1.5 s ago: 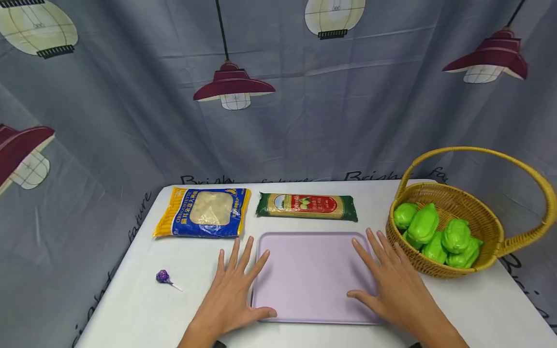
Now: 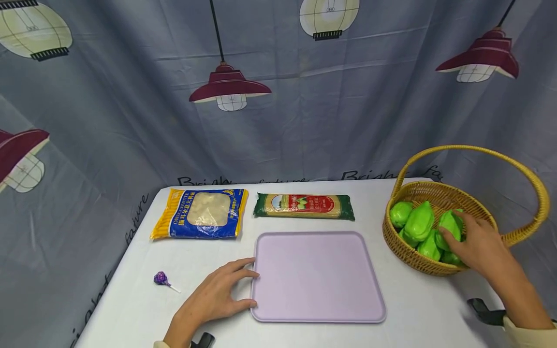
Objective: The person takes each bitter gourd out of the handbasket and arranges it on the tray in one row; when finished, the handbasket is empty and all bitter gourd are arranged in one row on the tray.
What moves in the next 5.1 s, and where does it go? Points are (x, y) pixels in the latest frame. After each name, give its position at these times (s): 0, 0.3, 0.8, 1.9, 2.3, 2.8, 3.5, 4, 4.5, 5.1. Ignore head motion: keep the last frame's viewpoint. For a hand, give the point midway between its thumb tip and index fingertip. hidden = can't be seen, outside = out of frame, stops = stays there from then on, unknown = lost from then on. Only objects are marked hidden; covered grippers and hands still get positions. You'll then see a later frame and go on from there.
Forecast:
green bitter gourd: (449, 230) (448, 229) (448, 225) (372, 230) (341, 245) (312, 253) (283, 255) (274, 251) (269, 251) (268, 250)
right hand: (459, 220) (453, 225) (451, 224) (374, 234) (344, 248) (314, 258) (284, 260) (276, 249) (271, 249) (276, 248)

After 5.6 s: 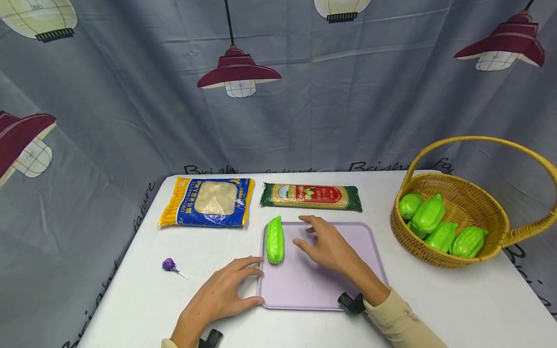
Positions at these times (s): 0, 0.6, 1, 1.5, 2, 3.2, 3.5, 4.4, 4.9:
green bitter gourd: (428, 214) (428, 214) (428, 214) (428, 214) (432, 210) (435, 206) (428, 202) (371, 215) (344, 226)
right hand: (302, 230) (342, 220) (370, 214) (405, 211) (436, 207) (443, 206) (438, 203) (379, 218) (352, 228)

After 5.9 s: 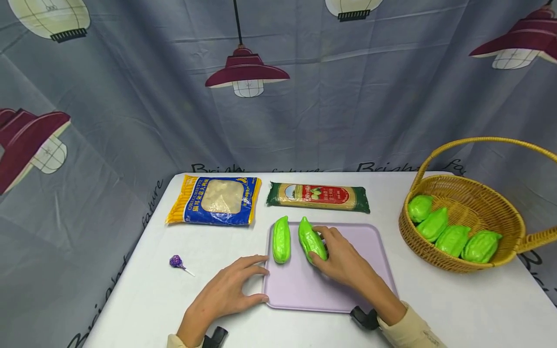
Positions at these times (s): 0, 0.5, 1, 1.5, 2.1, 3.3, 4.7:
green bitter gourd: (312, 242) (304, 239) (299, 239) (303, 239) stops
right hand: (318, 243) (309, 240) (305, 241) (309, 240) (335, 229) (422, 218) (432, 201)

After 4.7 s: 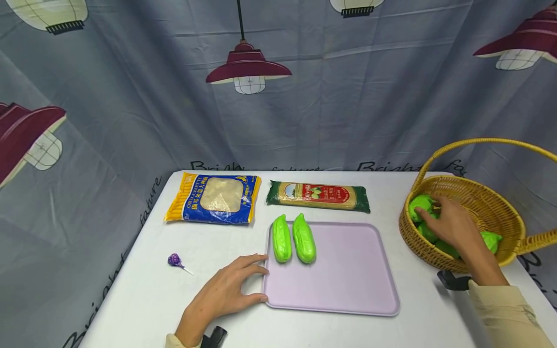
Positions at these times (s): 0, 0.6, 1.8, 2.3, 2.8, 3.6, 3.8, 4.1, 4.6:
green bitter gourd: (421, 207) (420, 206) (423, 203) (427, 192) (414, 198) (355, 225) (342, 229) (332, 237) (325, 240)
right hand: (433, 202) (427, 198) (430, 196) (436, 188) (423, 195) (362, 222) (348, 226) (336, 234) (331, 237)

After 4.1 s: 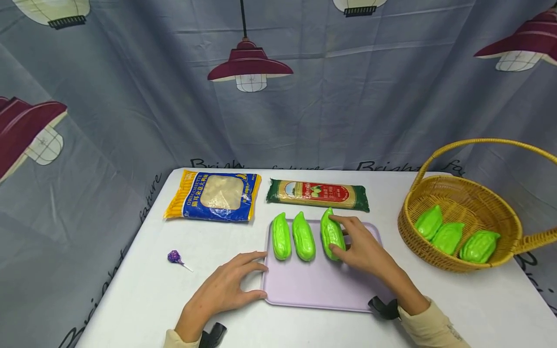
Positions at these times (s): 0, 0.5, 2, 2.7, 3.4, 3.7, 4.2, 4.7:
green bitter gourd: (448, 238) (448, 238) (448, 238) (448, 238) (448, 238) (447, 230) (441, 228) (440, 229)
right hand: (336, 232) (330, 235) (363, 222) (411, 217) (448, 225) (454, 228) (451, 228) (445, 230)

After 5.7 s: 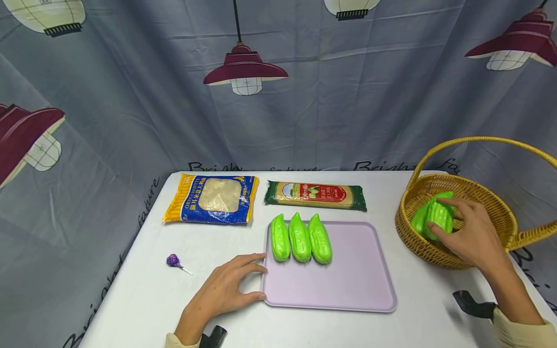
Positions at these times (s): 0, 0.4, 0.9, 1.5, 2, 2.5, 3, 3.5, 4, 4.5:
green bitter gourd: (440, 217) (428, 213) (397, 222) (366, 236) (350, 241) (343, 240) stops
right hand: (442, 215) (432, 213) (401, 224) (368, 237) (350, 242) (343, 241) (338, 241) (342, 240) (356, 234) (381, 227)

